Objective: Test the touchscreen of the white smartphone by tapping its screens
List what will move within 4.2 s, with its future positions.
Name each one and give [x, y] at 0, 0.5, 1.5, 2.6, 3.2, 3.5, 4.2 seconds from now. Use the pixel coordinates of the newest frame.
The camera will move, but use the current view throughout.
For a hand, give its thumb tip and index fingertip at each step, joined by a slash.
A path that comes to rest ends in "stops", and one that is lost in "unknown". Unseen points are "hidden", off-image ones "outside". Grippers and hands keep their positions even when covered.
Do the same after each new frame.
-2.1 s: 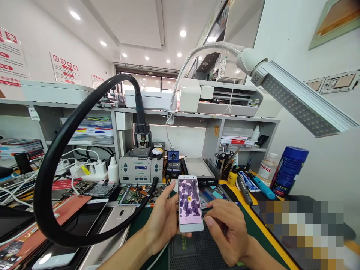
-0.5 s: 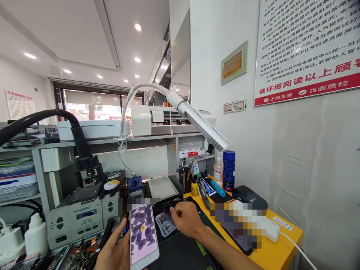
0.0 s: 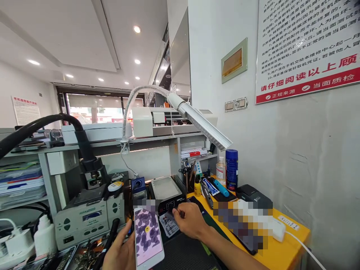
blue-handled pen-like tool: hidden hidden hidden [196, 238] [171, 222] [174, 221] [169, 223]
right hand: [171, 210]/[180, 219] [172, 210]/[180, 218] [185, 155]/[188, 153] [207, 242]/[217, 234] [157, 228]/[159, 237] [158, 226]/[158, 233] [155, 231]/[165, 246]

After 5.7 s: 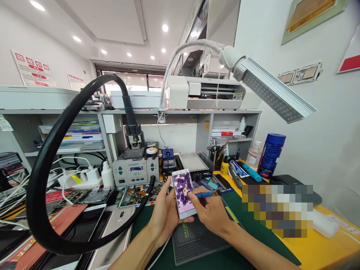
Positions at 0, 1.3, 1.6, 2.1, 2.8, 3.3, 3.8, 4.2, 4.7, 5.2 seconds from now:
white smartphone: [184, 194] [184, 195] [184, 194] [185, 194] [188, 194] [188, 195] [189, 199] [189, 202] stops
blue-handled pen-like tool: [206, 194] [220, 186] [221, 186] [219, 187] [217, 187] [213, 189] [226, 173] [235, 133] [227, 135] hidden
left hand: [173, 178]/[190, 182] [188, 198]/[188, 188] [187, 201]/[188, 188] [185, 204]/[189, 188] [179, 181]/[193, 186] [179, 181]/[194, 188] [180, 182]/[195, 190] [181, 182]/[195, 191] [184, 184]/[193, 191] [183, 186]/[193, 189]
right hand: [191, 195]/[190, 199] [204, 185]/[203, 192] [203, 185]/[204, 192] [203, 186]/[203, 193] [200, 188]/[198, 191] [199, 187]/[196, 189] [221, 167]/[213, 172] [223, 135]/[224, 136] [221, 138]/[224, 138] [220, 139]/[222, 140]

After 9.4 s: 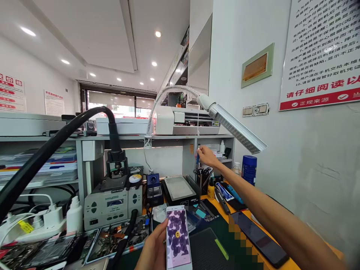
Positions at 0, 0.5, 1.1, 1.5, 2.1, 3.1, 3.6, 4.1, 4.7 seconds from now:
white smartphone: [178, 238] [178, 239] [179, 239] [179, 238] [179, 239] [173, 232] [170, 227] [174, 230] [175, 230]
left hand: [169, 219]/[179, 222] [169, 218]/[182, 223] [167, 217]/[180, 221] [169, 216]/[181, 220] [169, 220]/[181, 222] [165, 213]/[178, 220] [159, 210]/[175, 214] [161, 212]/[176, 215] [162, 214]/[176, 215]
right hand: [194, 159]/[195, 155] [196, 163]/[197, 161] [193, 158]/[195, 155] [192, 162]/[195, 159] [194, 162]/[197, 158] [187, 169]/[190, 168] [182, 242]/[168, 225] [180, 249]/[170, 233] [182, 249]/[170, 236]

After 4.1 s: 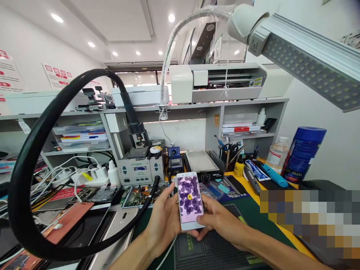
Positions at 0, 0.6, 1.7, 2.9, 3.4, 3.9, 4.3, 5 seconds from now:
white smartphone: [190, 201] [191, 202] [197, 207] stops
left hand: [177, 184]/[194, 188] [177, 185]/[194, 188] [182, 187]/[206, 196] [179, 187]/[204, 198] [181, 188]/[203, 196] [181, 188]/[203, 196] stops
right hand: [195, 221]/[187, 203] [198, 221]/[186, 206] [210, 227]/[189, 192] [199, 199]/[187, 197] [199, 195]/[188, 199] [198, 198]/[189, 196] [203, 222]/[188, 200] [205, 225]/[187, 199]

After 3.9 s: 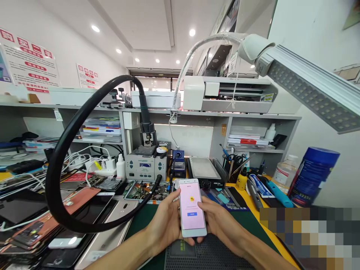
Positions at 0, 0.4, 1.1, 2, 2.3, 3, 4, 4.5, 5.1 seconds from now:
right hand: [196, 201]/[187, 198] [198, 224]/[186, 201] [200, 226]/[185, 200] [198, 225]/[186, 200] [198, 225]/[187, 199] [197, 221]/[188, 200] [200, 191]/[189, 200] [206, 222]/[201, 214] [204, 224]/[200, 218]

